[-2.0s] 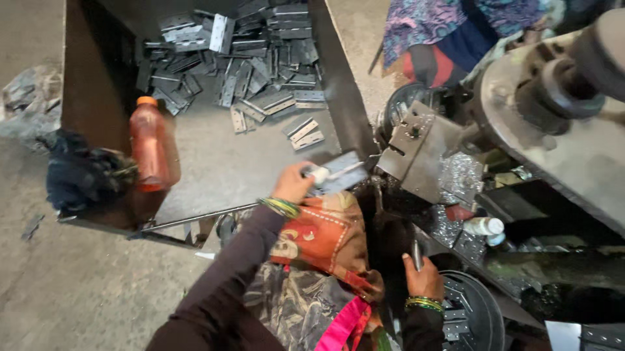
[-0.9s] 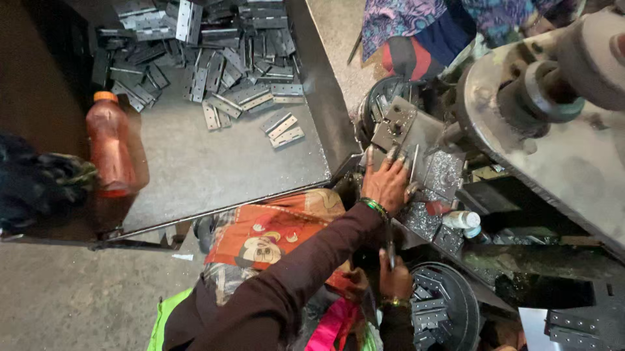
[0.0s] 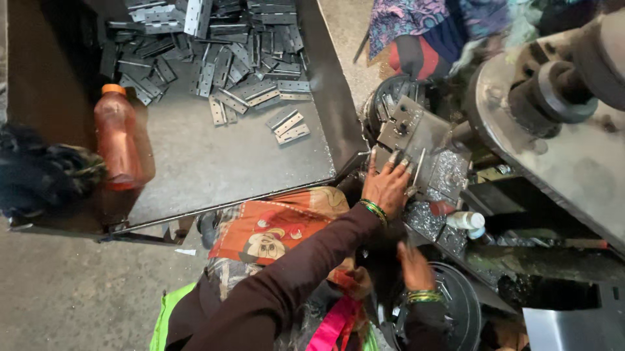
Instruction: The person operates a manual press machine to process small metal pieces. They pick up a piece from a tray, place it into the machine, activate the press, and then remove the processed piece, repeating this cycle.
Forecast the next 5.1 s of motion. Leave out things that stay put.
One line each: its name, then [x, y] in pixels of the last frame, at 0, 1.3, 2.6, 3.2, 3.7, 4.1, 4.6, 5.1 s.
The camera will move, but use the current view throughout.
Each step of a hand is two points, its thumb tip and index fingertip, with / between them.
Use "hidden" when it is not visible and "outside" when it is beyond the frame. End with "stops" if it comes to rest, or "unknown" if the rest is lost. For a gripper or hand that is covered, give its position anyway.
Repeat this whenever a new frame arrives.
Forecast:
steel butt hinge: [412, 166] [421, 146] [423, 131] [422, 143] [416, 184] [414, 176] [416, 162] [410, 164]
metal machine lever handle: [407, 241] [407, 241] [406, 246] [404, 247] [402, 244] [403, 248] [397, 249] [410, 243]
left hand: [408, 193]/[410, 165] [414, 169]/[417, 153] [416, 155]/[419, 146] [416, 174]/[424, 143] [405, 194]/[419, 177] [422, 202]/[428, 190] [416, 185]/[417, 158] [414, 192]/[411, 165]
right hand: [401, 244]/[402, 251] [403, 244]/[403, 255] [399, 247]/[400, 257] [397, 246]/[399, 256] [392, 244]/[403, 252] [393, 247]/[404, 255] [388, 249]/[395, 262] [405, 244]/[405, 253]

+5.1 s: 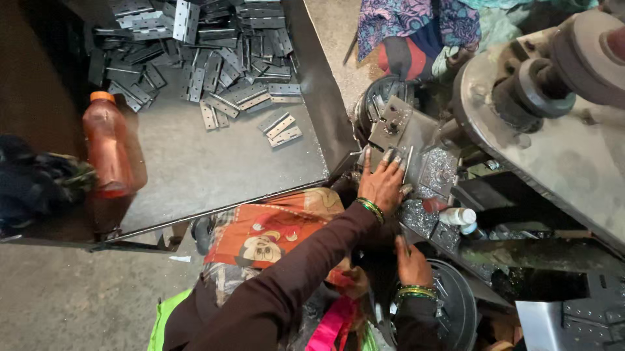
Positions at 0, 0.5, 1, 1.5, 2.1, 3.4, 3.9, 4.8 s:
steel butt hinge: [401, 163] [403, 162] [404, 157] [410, 149] [411, 140] [415, 133] hidden hidden
steel butt hinge: [278, 125] [278, 125] [278, 125] [278, 125] [278, 125] [278, 125] [278, 125] [269, 150]
metal machine lever handle: [404, 241] [401, 239] [388, 247] [388, 248] [387, 248] [397, 248] stops
left hand: [406, 190]/[402, 164] [400, 190]/[401, 168] [399, 180]/[402, 162] [401, 172]/[402, 164] [402, 163]/[407, 155] [410, 160]/[416, 149] [327, 195]/[340, 179] [264, 154]/[255, 150]
right hand: [400, 242]/[400, 251] [396, 239]/[398, 252] [383, 246]/[380, 262] [379, 246]/[380, 257] [379, 248]/[381, 260] [386, 248]/[397, 267] [392, 249]/[404, 252] [388, 249]/[399, 255]

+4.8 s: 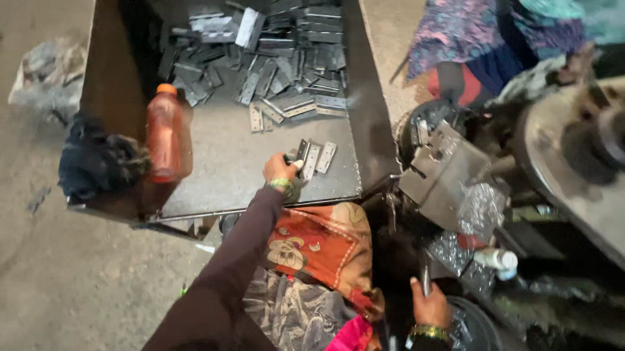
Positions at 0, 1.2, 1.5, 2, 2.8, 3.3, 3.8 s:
steel butt hinge: [308, 159] [448, 187] [448, 189] [444, 187] [451, 181] [453, 178] [454, 172]
metal machine lever handle: [426, 279] [431, 275] [416, 278] [411, 278] [429, 275] [423, 274] [420, 277]
left hand: [302, 161]/[294, 156] [447, 218]/[448, 186] [446, 212]/[446, 192] [433, 207]/[443, 192] [439, 201]/[443, 192] [434, 199]/[445, 186] [443, 189]/[449, 181]
right hand: [413, 279]/[423, 287] [419, 275]/[428, 284] [407, 273]/[411, 296] [401, 275]/[404, 281] [423, 274]/[424, 286] [416, 272]/[415, 284] [413, 274]/[412, 288]

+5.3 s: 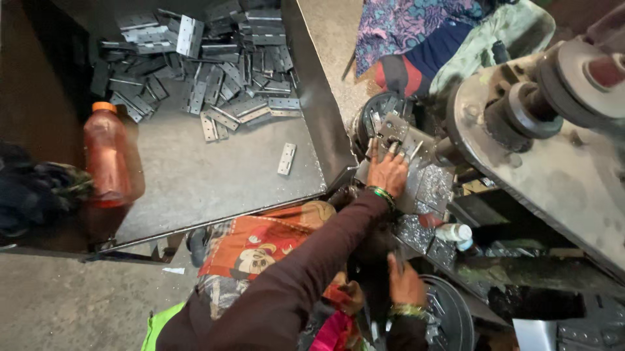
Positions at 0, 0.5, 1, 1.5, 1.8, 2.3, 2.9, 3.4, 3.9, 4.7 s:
steel butt hinge: [410, 152] [409, 152] [410, 146] [413, 146] [411, 148] [412, 147] [412, 148] [415, 145] [396, 200] [404, 179]
metal machine lever handle: [398, 258] [403, 257] [403, 255] [386, 264] [399, 259] [399, 259] [398, 262] [388, 263] [396, 261] [396, 260]
left hand: [401, 167]/[406, 157] [401, 168]/[403, 160] [399, 166]/[410, 147] [403, 170]/[408, 157] [401, 169]/[403, 163] [401, 167]/[410, 150] [401, 165]/[411, 151] [403, 161]/[411, 151] [384, 211]/[398, 195] [396, 201]/[402, 177]
right hand: [391, 258]/[394, 265] [397, 256]/[404, 267] [396, 253]/[401, 262] [379, 263]/[385, 277] [390, 259]/[396, 270] [392, 259]/[398, 269] [391, 258]/[395, 268] [382, 263]/[384, 270] [389, 258]/[400, 266] [385, 260]/[394, 263]

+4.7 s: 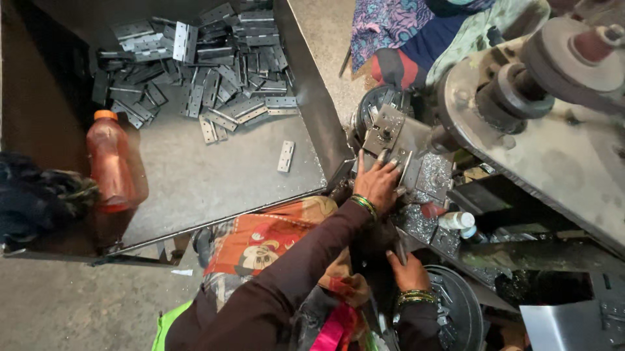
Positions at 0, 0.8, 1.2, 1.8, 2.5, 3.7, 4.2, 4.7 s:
steel butt hinge: [402, 170] [399, 167] [400, 160] [404, 158] [406, 145] [411, 136] stops
left hand: [396, 192]/[401, 168] [395, 191]/[396, 175] [392, 183]/[397, 169] [395, 181]/[397, 174] [400, 164]/[406, 153] [405, 150]/[405, 151] [398, 167]/[398, 162] [398, 168]/[400, 156]
right hand: [389, 252]/[399, 256] [394, 252]/[397, 260] [394, 254]/[398, 263] [398, 248]/[401, 258] [392, 252]/[396, 260] [386, 256]/[389, 270] [396, 253]/[402, 267] [389, 256]/[392, 264]

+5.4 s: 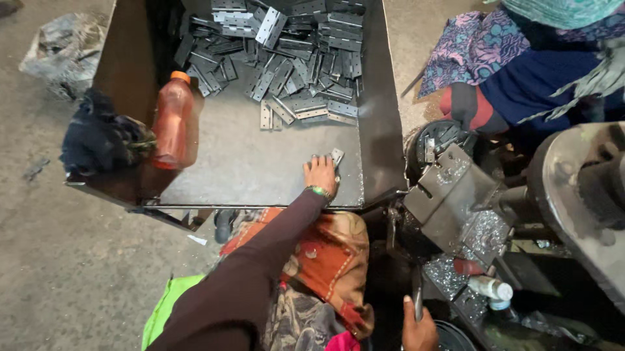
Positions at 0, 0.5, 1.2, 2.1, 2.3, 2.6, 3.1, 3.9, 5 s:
steel butt hinge: [335, 159] [331, 165] [309, 175] [305, 168] [318, 170] [437, 223] [444, 212] [450, 209] [457, 201]
metal machine lever handle: [418, 300] [419, 300] [419, 296] [420, 300] [417, 298] [415, 299] [428, 289] [400, 297] [410, 296]
left hand: [334, 178]/[331, 162] [325, 170]/[323, 159] [304, 188]/[303, 168] [302, 167]/[302, 163] [314, 177]/[312, 169] [430, 222]/[427, 201] [432, 235]/[442, 215] [433, 227]/[442, 214] [439, 221]/[444, 216]
right hand: [406, 299]/[411, 311] [409, 300]/[415, 313] [409, 296]/[418, 308] [408, 299]/[417, 311] [406, 297]/[413, 312] [405, 297]/[412, 309] [420, 287]/[426, 293] [397, 292]/[397, 296] [401, 290]/[400, 306]

